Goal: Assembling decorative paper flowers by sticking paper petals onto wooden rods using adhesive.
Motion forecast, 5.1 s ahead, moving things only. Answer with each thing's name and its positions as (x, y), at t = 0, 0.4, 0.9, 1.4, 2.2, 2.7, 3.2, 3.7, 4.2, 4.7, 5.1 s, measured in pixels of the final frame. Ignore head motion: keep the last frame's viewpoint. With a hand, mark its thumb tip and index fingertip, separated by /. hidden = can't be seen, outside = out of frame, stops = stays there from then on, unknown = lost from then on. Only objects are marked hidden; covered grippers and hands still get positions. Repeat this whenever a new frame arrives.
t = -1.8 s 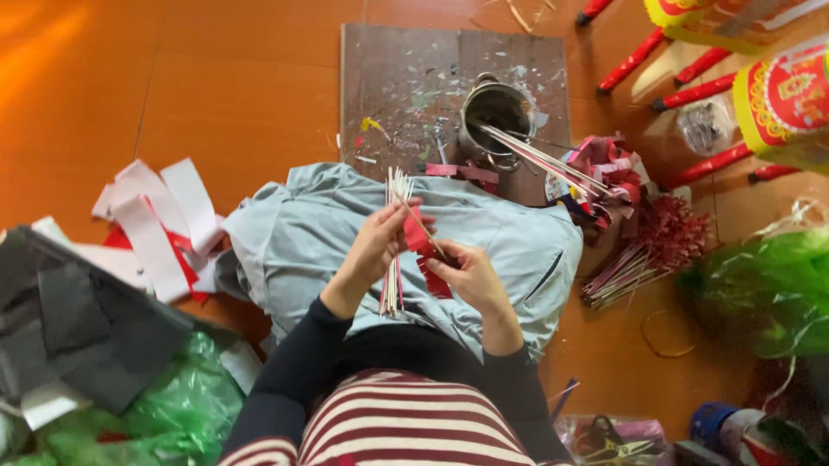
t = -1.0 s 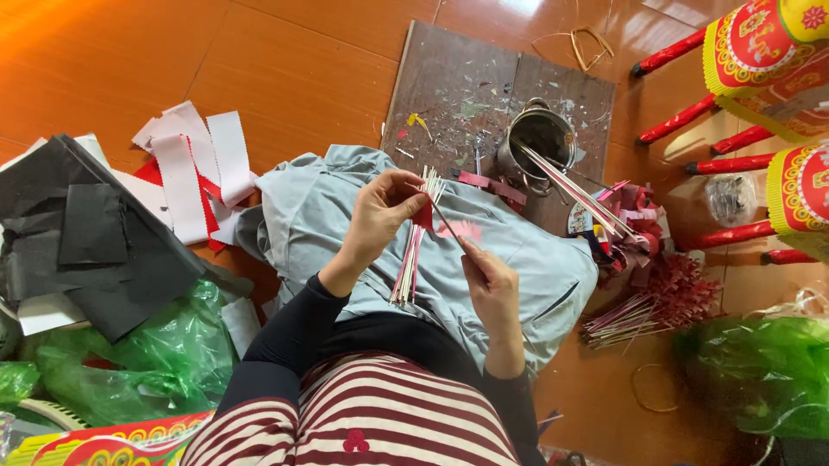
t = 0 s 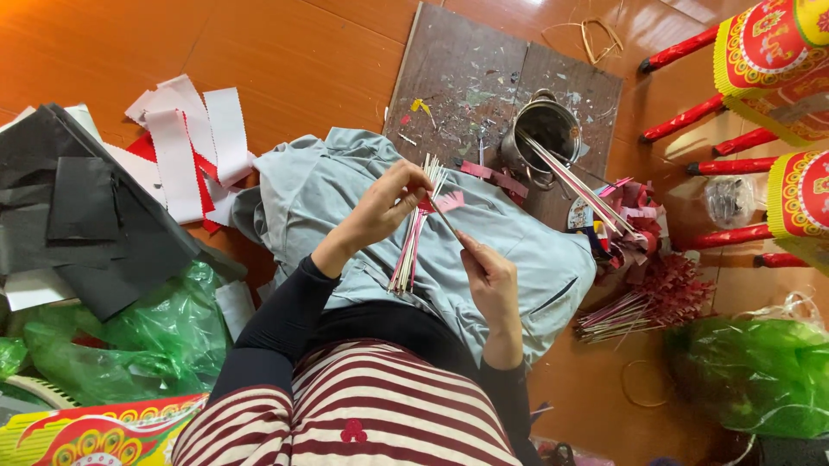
red fringed paper strip: (430, 203) (431, 208) (425, 199) (426, 204) (438, 199) (435, 188) (430, 179) (429, 164) (409, 188) (368, 180) (371, 180)
thin wooden rod (flower stem): (448, 224) (450, 225) (446, 222) (443, 212) (439, 201) (439, 191) (432, 185) (436, 180) (417, 203) (375, 202) (378, 204)
left hand: (423, 191)/(428, 187) (422, 196)/(427, 195) (420, 179)/(424, 182) (431, 194)/(432, 191) (441, 212)/(444, 203) (445, 209)/(445, 207) (446, 208)/(444, 206) (448, 206)/(447, 202) (421, 215)/(422, 215) (376, 202)/(373, 200) (379, 202)/(376, 201)
right hand: (463, 252)/(461, 232) (463, 251)/(462, 231) (455, 252)/(457, 234) (457, 241)/(461, 236) (457, 235)/(460, 231) (455, 235)/(459, 235) (453, 235)/(456, 235) (458, 235)/(465, 238) (445, 249)/(449, 249) (691, 353)/(688, 345) (691, 318)/(688, 315)

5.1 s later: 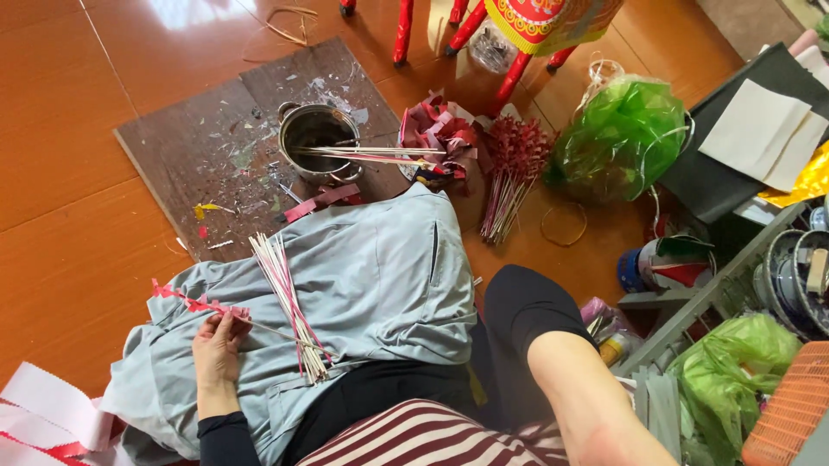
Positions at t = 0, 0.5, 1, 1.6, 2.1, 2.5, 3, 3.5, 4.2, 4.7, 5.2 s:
red fringed paper strip: (199, 304) (198, 304) (196, 312) (201, 312) (204, 312) (201, 319) (146, 322) (148, 331) (159, 310) (155, 311) (167, 304)
thin wooden rod (flower stem): (228, 313) (227, 312) (223, 320) (231, 321) (234, 321) (233, 327) (179, 321) (209, 324) (213, 315) (211, 318) (231, 317)
thin wooden rod with glue tip: hidden hidden hidden hidden hidden (329, 188) (318, 210) (280, 323) (278, 340) (286, 335) (294, 342)
bunch of white and pink rods: (373, 153) (373, 153) (373, 153) (380, 151) (375, 152) (360, 164) stops
left hand: (227, 312)/(224, 313) (224, 312)/(222, 313) (223, 321)/(222, 321) (232, 324)/(230, 323) (233, 324)/(233, 324) (231, 327)/(230, 325) (202, 321)/(198, 324) (206, 327)/(203, 330) (211, 321)/(210, 320) (227, 318)/(204, 307) (237, 307)/(210, 300)
right hand: (452, 219)/(454, 214) (516, 202)/(514, 201) (429, 175)/(428, 178) (329, 150)/(330, 151) (332, 152)/(333, 152) (356, 207)/(353, 204) (353, 230)/(347, 224) (317, 320)/(310, 316) (302, 339)/(302, 333) (311, 336)/(304, 329) (317, 341)/(315, 329)

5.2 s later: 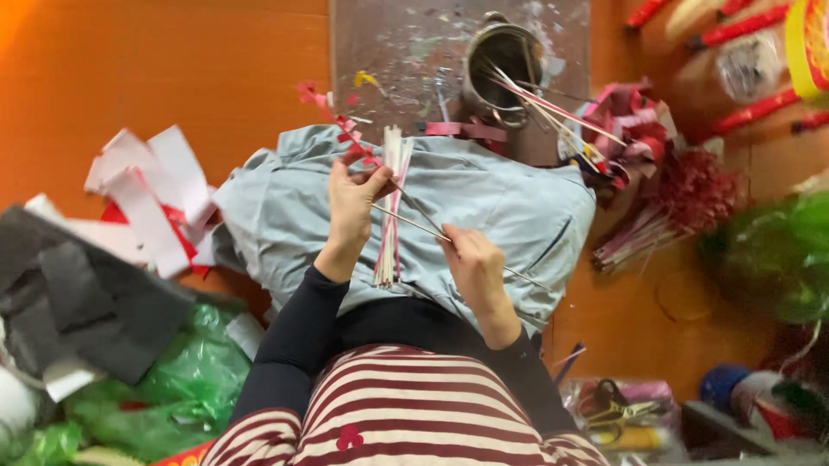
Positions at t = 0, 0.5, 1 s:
red fringed paper strip: (346, 132) (635, 152) hidden
thin wooden rod (flower stem): (382, 175) (625, 189) hidden
thin wooden rod with glue tip: (421, 227) (567, 227) (693, 227)
left hand: (387, 170)/(368, 152) (429, 157)/(424, 138) (430, 127)/(431, 119)
right hand: (438, 239)/(445, 228) (604, 235)/(605, 234) (674, 250)/(675, 250)

